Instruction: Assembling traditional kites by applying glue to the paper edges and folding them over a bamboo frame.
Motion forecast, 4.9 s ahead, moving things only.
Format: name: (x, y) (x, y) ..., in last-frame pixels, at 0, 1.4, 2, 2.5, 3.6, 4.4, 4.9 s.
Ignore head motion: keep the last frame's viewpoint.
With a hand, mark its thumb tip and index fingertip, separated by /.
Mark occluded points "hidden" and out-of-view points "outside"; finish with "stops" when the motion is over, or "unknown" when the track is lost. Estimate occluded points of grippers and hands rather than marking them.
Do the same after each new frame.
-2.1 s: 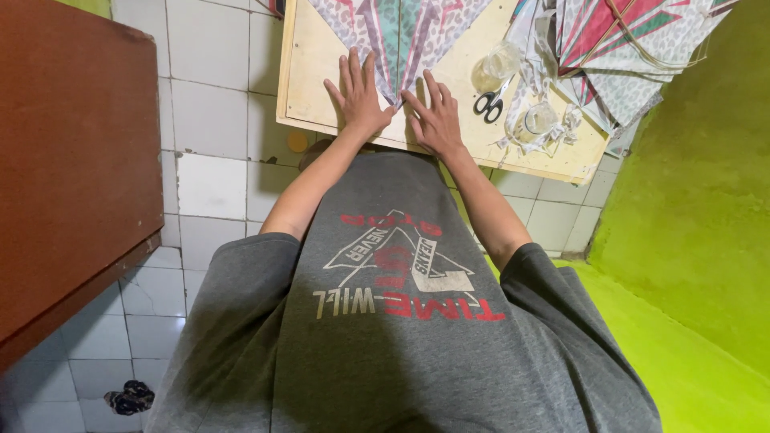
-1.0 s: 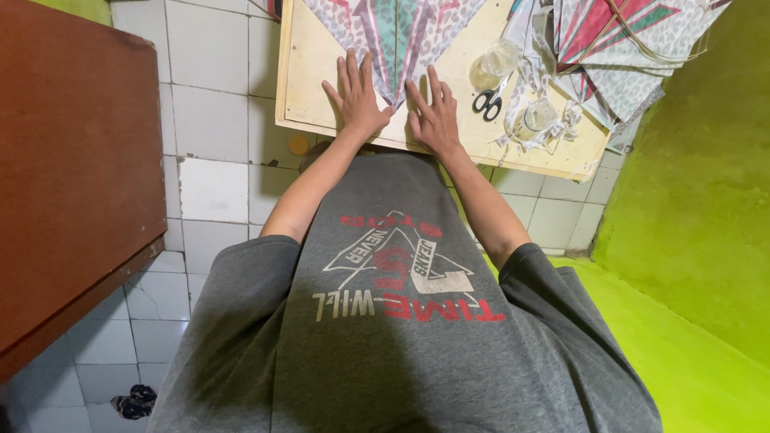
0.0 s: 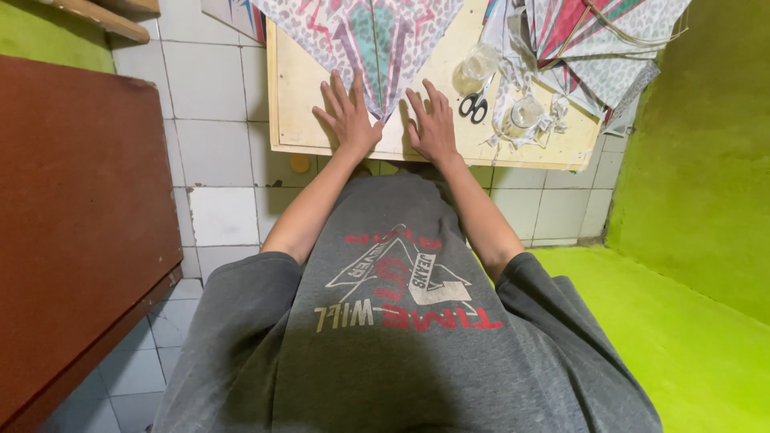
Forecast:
leopard-print paper kite with bamboo frame: (373, 30) (373, 30) outside outside outside (356, 21) (357, 17)
left hand: (382, 121)/(355, 69) (373, 121)/(372, 107) (245, 60)/(239, 52) outside (225, 40)/(220, 37) (271, 97)/(263, 93) (289, 84)/(278, 69)
right hand: (410, 118)/(407, 90) (453, 94)/(458, 67) (382, 104)/(368, 79) (377, 98)/(358, 71) (377, 98)/(362, 75) (430, 59)/(438, 24) (456, 73)/(485, 17)

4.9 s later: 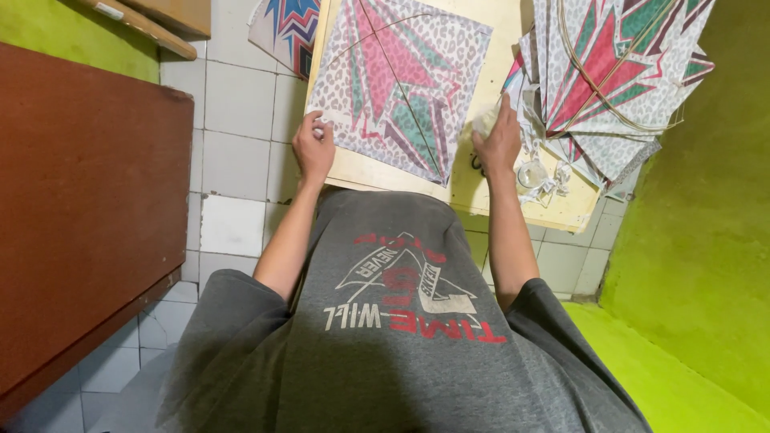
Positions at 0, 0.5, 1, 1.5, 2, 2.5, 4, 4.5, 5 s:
clear plastic glue cup: (490, 121) (413, 127) (419, 130) (428, 122) (435, 115) (435, 116) (429, 105) (430, 99) (444, 110)
left hand: (329, 127)/(322, 113) (397, 90)/(426, 94) (390, 84)/(427, 108) (408, 79)/(440, 104) (421, 75)/(452, 98) (425, 72)/(452, 102) (417, 57)/(436, 98) (412, 42)/(440, 92) (427, 54)/(472, 95)
right hand: (476, 134)/(507, 93) (386, 140)/(427, 105) (394, 149)/(416, 136) (409, 146)/(430, 141) (415, 143)/(436, 145) (413, 144)/(438, 138) (404, 137)/(424, 129) (408, 139)/(446, 114) (445, 134)/(437, 133)

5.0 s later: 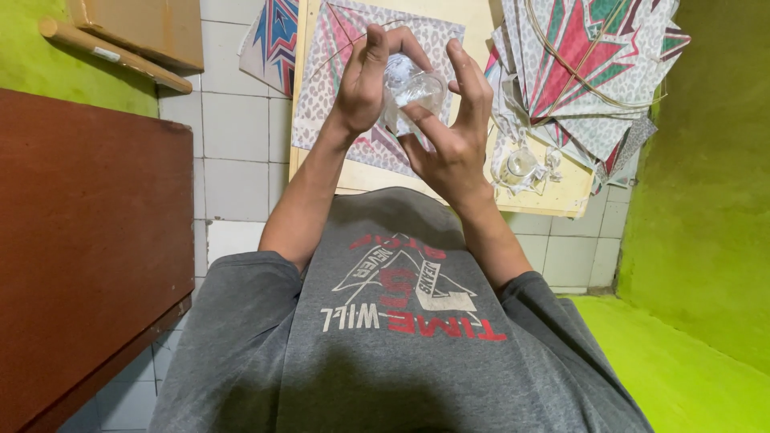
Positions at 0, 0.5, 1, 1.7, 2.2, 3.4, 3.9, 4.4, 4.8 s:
clear plastic glue cup: (414, 96) (418, 95) (423, 88) (440, 77) (448, 79) (457, 86) (468, 89) (502, 86) (561, 87)
left hand: (373, 29)/(430, 72) (380, 30)/(430, 70) (395, 25)/(426, 70) (404, 13)/(431, 62) (415, 17)/(451, 56) (427, 24)/(465, 59) (438, 28)/(474, 59) (472, 29)/(503, 59) (535, 54)/(542, 54)
right hand: (414, 116)/(405, 115) (410, 116)/(402, 123) (413, 111)/(409, 114) (417, 104)/(434, 91) (433, 104)/(428, 108) (441, 107)/(440, 111) (450, 109)/(451, 121) (472, 116)/(487, 105) (537, 131)/(518, 112)

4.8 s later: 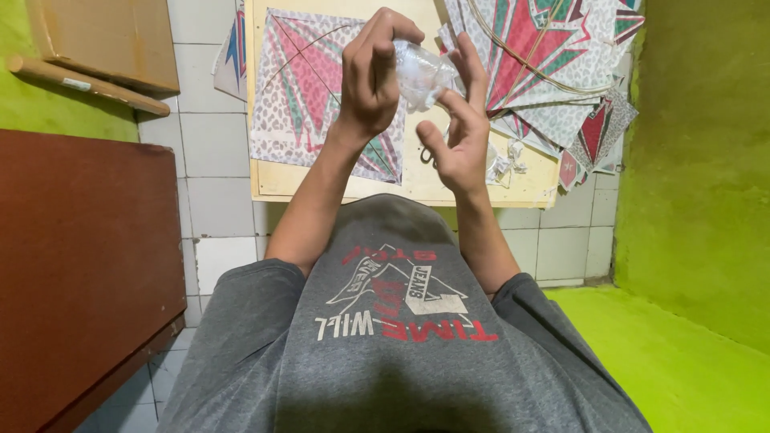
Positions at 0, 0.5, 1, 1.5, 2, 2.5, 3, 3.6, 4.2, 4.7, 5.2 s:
clear plastic glue cup: (421, 76) (435, 84) (387, 49) (397, 57) (427, 115) (426, 121) (419, 119) stops
left hand: (381, 45)/(418, 45) (410, 71)/(424, 49) (351, 27)/(377, 18) (345, 18)/(390, 31) (308, 112)/(302, 111) (239, 144)/(234, 144) (246, 141)/(238, 137) (247, 148)/(240, 143) (236, 155)/(238, 147) (231, 140)/(231, 136) (233, 95)/(237, 85)
right hand: (422, 123)/(415, 106) (439, 107)/(426, 95) (423, 96)/(425, 110) (394, 100)/(433, 46) (408, 124)/(441, 76) (412, 128)/(439, 84) (402, 126)/(427, 76) (334, 113)/(331, 80) (340, 96)/(331, 72) (340, 94)/(330, 70) (339, 98)/(325, 77)

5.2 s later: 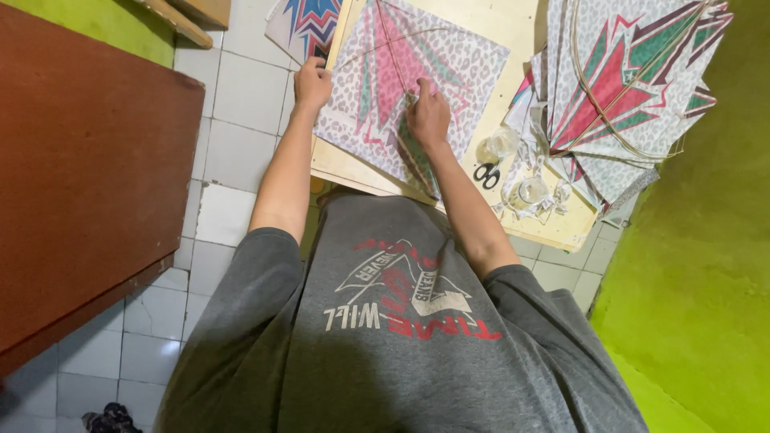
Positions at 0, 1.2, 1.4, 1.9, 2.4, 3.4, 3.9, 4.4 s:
leopard-print paper kite with bamboo frame: (409, 94) (436, 74) (441, 60) (491, 56) (517, 92) (507, 91) (520, 87) (523, 87)
left hand: (320, 71)/(324, 61) (359, 74)/(360, 64) (373, 55)/(369, 46) (434, 80)/(419, 86) (454, 115)/(452, 109) (452, 105)/(444, 107) (465, 104)/(457, 104) (466, 106)/(463, 104)
right hand: (424, 105)/(419, 82) (453, 96)/(448, 97) (463, 97)/(469, 97) (496, 114)/(526, 88) (518, 137)/(532, 105) (502, 120)/(501, 112) (519, 117)/(529, 108) (519, 116)/(531, 115)

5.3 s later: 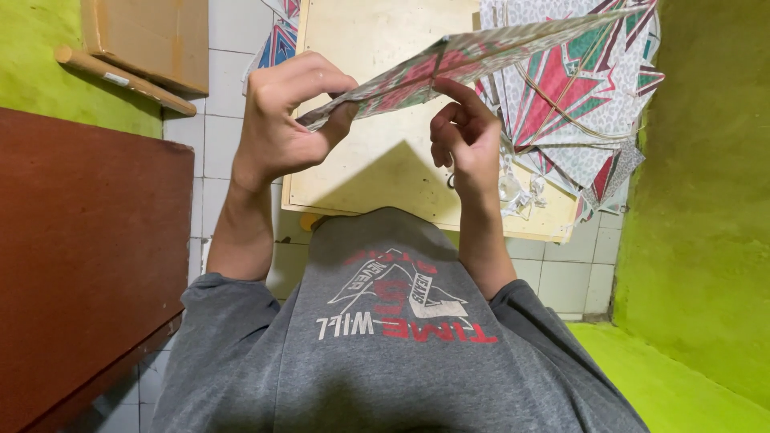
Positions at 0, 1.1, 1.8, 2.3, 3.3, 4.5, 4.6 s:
leopard-print paper kite with bamboo frame: (433, 75) (433, 88) (443, 92) (429, 93) (371, 115) stops
left hand: (353, 97)/(352, 97) (358, 105)/(339, 111) (364, 111)/(339, 130) (338, 89)/(326, 101) (318, 114)/(303, 83) (354, 109)/(348, 82) (355, 106)/(348, 82)
right hand: (440, 128)/(436, 85) (453, 132)/(430, 101) (466, 136)/(441, 99) (441, 127)/(436, 116) (375, 128)/(366, 104) (370, 125)/(366, 96) (370, 126)/(365, 96)

